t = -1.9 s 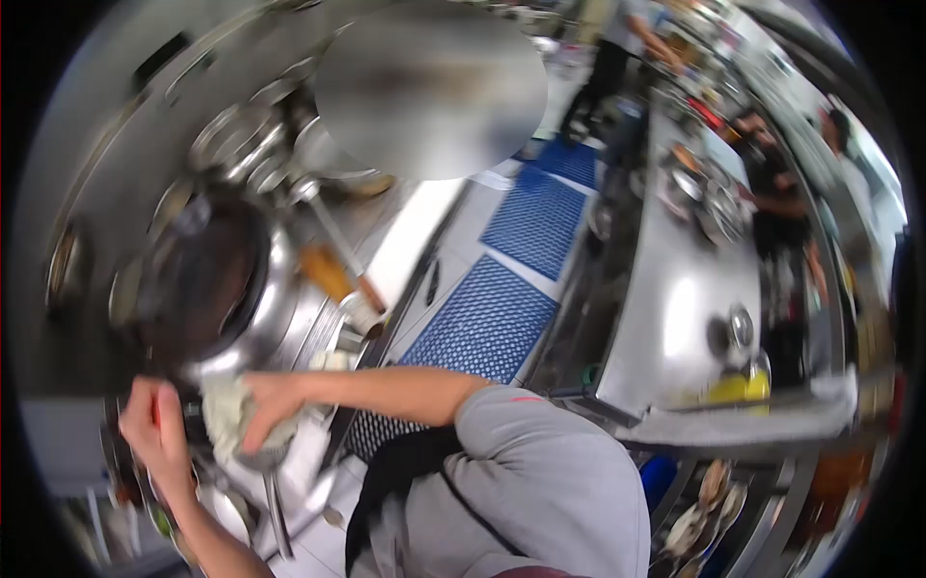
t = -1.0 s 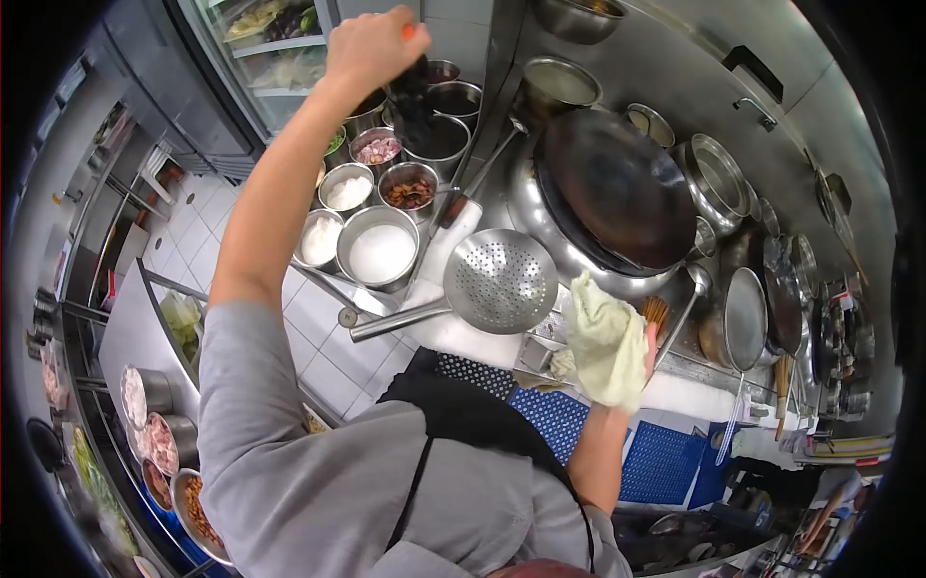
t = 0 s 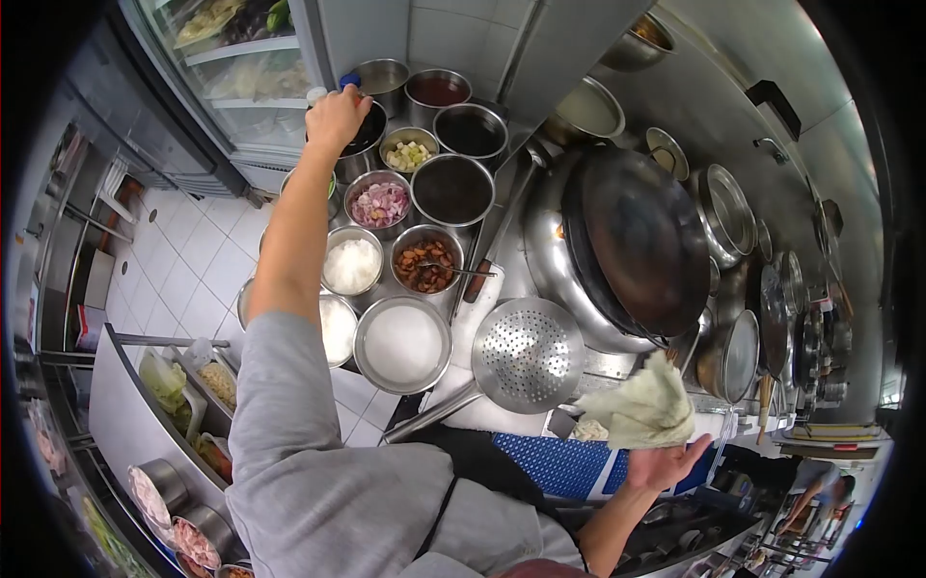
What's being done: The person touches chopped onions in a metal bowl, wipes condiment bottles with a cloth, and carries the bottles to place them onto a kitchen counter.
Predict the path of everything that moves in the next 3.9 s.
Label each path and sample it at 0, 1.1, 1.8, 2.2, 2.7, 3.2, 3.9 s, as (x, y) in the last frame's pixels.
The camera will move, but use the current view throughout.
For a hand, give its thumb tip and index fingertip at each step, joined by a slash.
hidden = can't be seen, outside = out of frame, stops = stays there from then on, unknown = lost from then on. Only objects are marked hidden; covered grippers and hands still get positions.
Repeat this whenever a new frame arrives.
pale green cloth: (645, 407) (651, 407) (639, 465) (624, 430) (570, 333) (560, 346) (562, 357)
amber oil bottle with white cap: (317, 101) (302, 108) (533, 363) (532, 353) (524, 357) (537, 342) (529, 358)
left hand: (367, 96)/(350, 98) (318, 53)/(298, 28) (577, 381)/(577, 358) (572, 375)/(563, 348) (553, 362)/(559, 344) (555, 367)/(556, 342) (566, 349)/(557, 337)
right hand: (696, 438)/(684, 390) (701, 412)/(689, 369) (681, 461)/(672, 456) (646, 412)/(638, 396) (557, 329)/(554, 315) (555, 337)/(555, 323) (556, 352)/(559, 332)

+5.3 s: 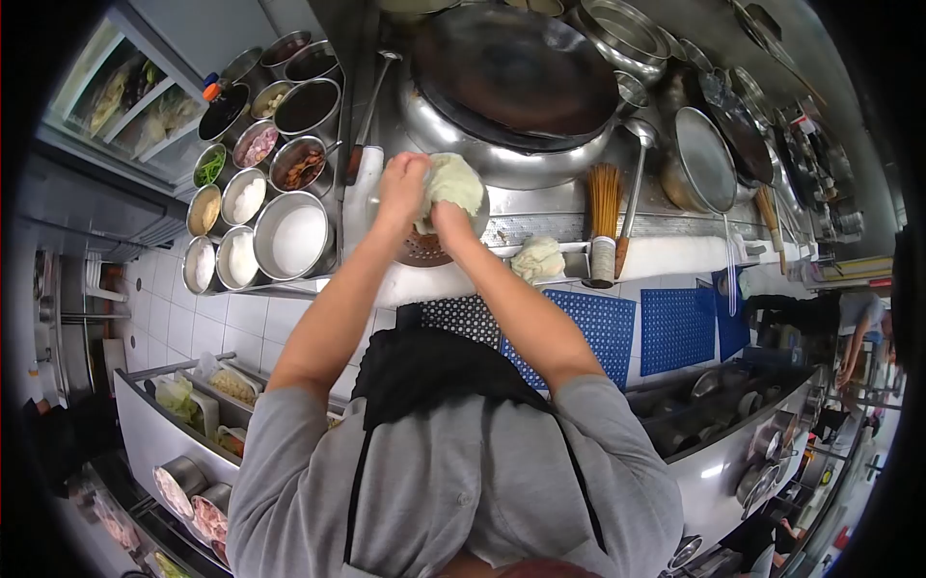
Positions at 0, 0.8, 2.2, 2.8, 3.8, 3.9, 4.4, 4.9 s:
pale green cloth: (453, 185) (446, 197) (487, 222) (501, 246) (497, 249) (499, 254) (478, 250) (525, 277)
amber oil bottle with white cap: (420, 220) (412, 219) (468, 240) (486, 248) (481, 274) (477, 282) (492, 223) (500, 264)
left hand: (420, 160)/(427, 164) (423, 179)/(407, 158) (489, 149)/(464, 144) (513, 177)/(488, 167) (507, 214)/(484, 203) (502, 200)/(477, 192) (503, 158)/(470, 149) (496, 145)/(470, 145)
right hand: (430, 188)/(427, 172) (442, 178)/(430, 174) (452, 226)/(446, 196) (471, 243)/(472, 205) (460, 239)/(461, 195) (459, 243)/(458, 205) (452, 239)/(460, 196) (496, 240)/(460, 232)

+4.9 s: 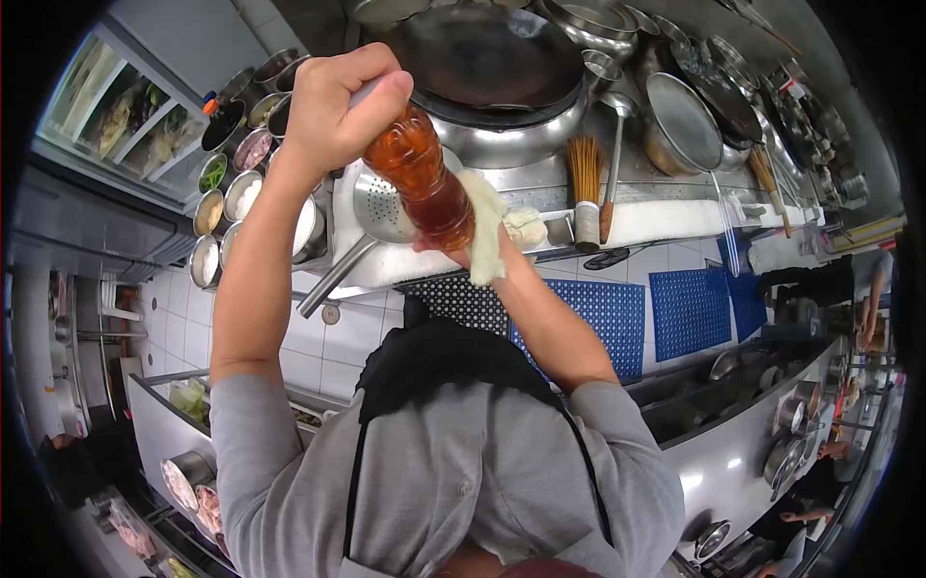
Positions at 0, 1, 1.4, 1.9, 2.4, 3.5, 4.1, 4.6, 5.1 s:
pale green cloth: (485, 224) (424, 200) (397, 174) (454, 193) (462, 180) (457, 195) (513, 187) (532, 212) (429, 156)
amber oil bottle with white cap: (420, 176) (366, 164) (288, 153) (171, 117) (205, 129) stops
dark sauce bottle with blue cap: (217, 101) (217, 101) (217, 101) (217, 101) (217, 101) (207, 96) (294, 140) (402, 172) (396, 170)
left hand: (403, 82)/(390, 90) (359, 104)/(340, 108) (258, 103)/(249, 109) (154, 91)/(147, 104) (195, 108)/(185, 113) (197, 78)/(184, 88) (272, 101)/(262, 100) (407, 154)/(389, 138) (400, 169)/(385, 150)
right hand: (451, 189)/(418, 188) (419, 154)/(390, 169) (380, 163)/(377, 174) (464, 166)/(452, 169) (507, 155)/(477, 149) (505, 165)/(470, 154) (553, 157)/(509, 150) (573, 184)/(527, 171) (415, 143)/(415, 140)

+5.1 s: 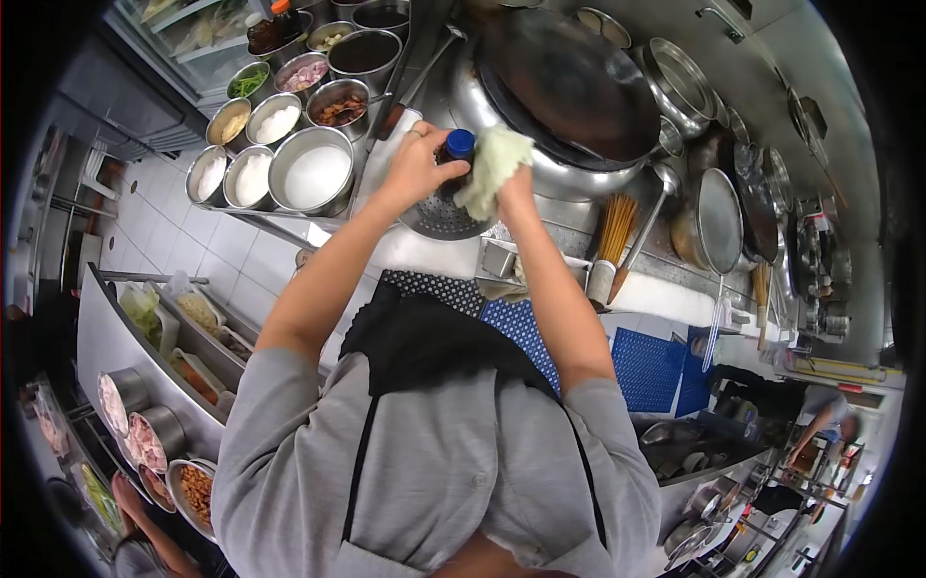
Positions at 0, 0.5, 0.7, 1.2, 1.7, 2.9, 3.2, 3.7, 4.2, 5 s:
pale green cloth: (495, 165) (467, 133) (484, 162) (505, 174) (473, 145) (453, 134) (496, 179) (552, 206) (519, 208) (464, 151)
left hand: (462, 167)/(454, 139) (450, 162)/(447, 141) (450, 167)/(449, 135) (530, 253)/(539, 207) (455, 165)/(450, 137) (459, 169)/(457, 140) (462, 171)/(452, 130) (536, 192)/(535, 138) (468, 156)/(470, 128) (458, 134)/(459, 136)
right hand: (489, 147)/(486, 141) (472, 122)/(470, 125) (495, 141)/(476, 141) (548, 190)/(518, 168) (469, 141)/(472, 135) (460, 137)/(465, 132) (512, 158)/(490, 151) (585, 191)/(535, 159) (553, 182)/(525, 162) (489, 135)/(455, 132)

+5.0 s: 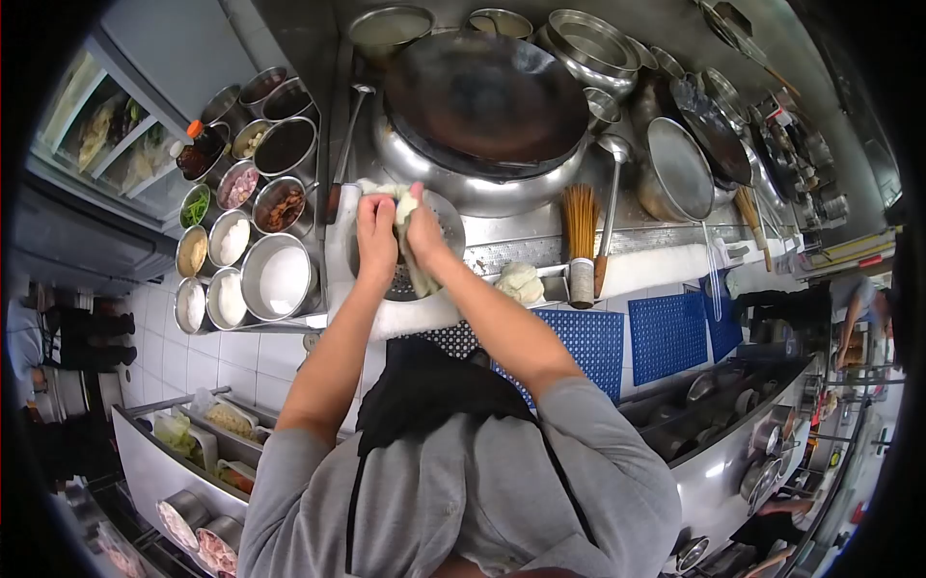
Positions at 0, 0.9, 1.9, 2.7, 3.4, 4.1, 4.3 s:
pale green cloth: (401, 214) (430, 228) (408, 259) (408, 210) (416, 247) (403, 238) (407, 234)
left hand: (388, 202)/(391, 201) (376, 204)/(380, 207) (384, 201)/(375, 187) (380, 205)/(386, 198) (379, 199)/(379, 174) (382, 205)/(384, 190) (382, 204)/(381, 186)
right hand: (416, 191)/(387, 198) (440, 222)/(419, 215) (418, 217)/(397, 227) (423, 202)/(388, 213) (434, 210)/(405, 221) (418, 206)/(398, 222) (421, 205)/(392, 210)

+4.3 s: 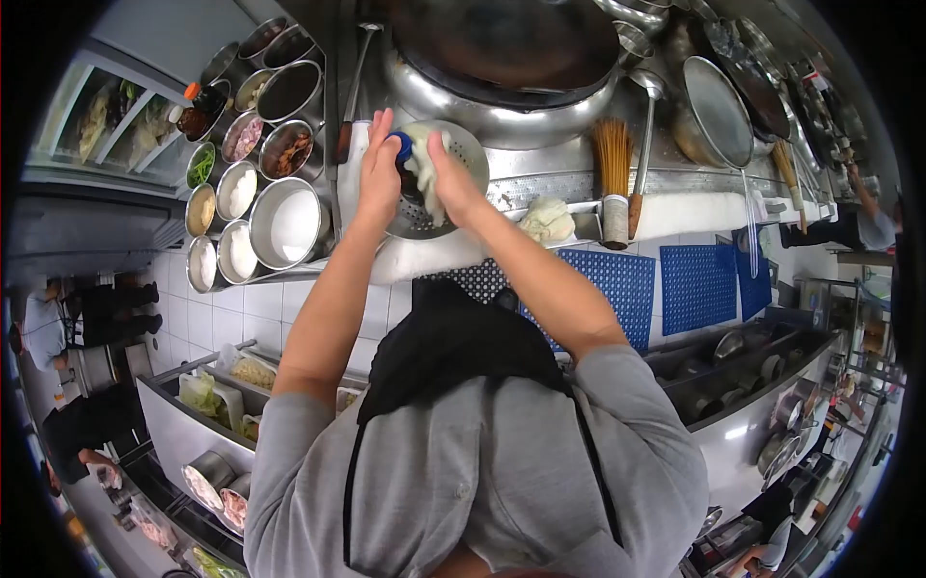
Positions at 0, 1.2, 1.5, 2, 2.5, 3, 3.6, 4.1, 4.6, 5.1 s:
pale green cloth: (422, 166) (359, 166) (399, 167) (391, 174) (394, 145) (392, 142) (376, 209) (480, 223) (460, 181) (460, 185)
left hand: (393, 135)/(392, 117) (386, 188)/(385, 170) (415, 169)/(410, 149) (415, 173)/(409, 172) (397, 132)/(408, 137) (384, 135)/(396, 136) (411, 224)/(409, 212) (420, 139)/(396, 119) (447, 126)/(422, 124) (430, 97)/(434, 97)
right hand: (435, 134)/(405, 142) (415, 167)/(409, 134) (433, 173)/(414, 137) (418, 176)/(410, 135) (407, 188)/(420, 137) (405, 188)/(418, 139) (436, 185)/(435, 165) (483, 196)/(464, 188) (448, 131)/(425, 128) (439, 137)/(417, 145)

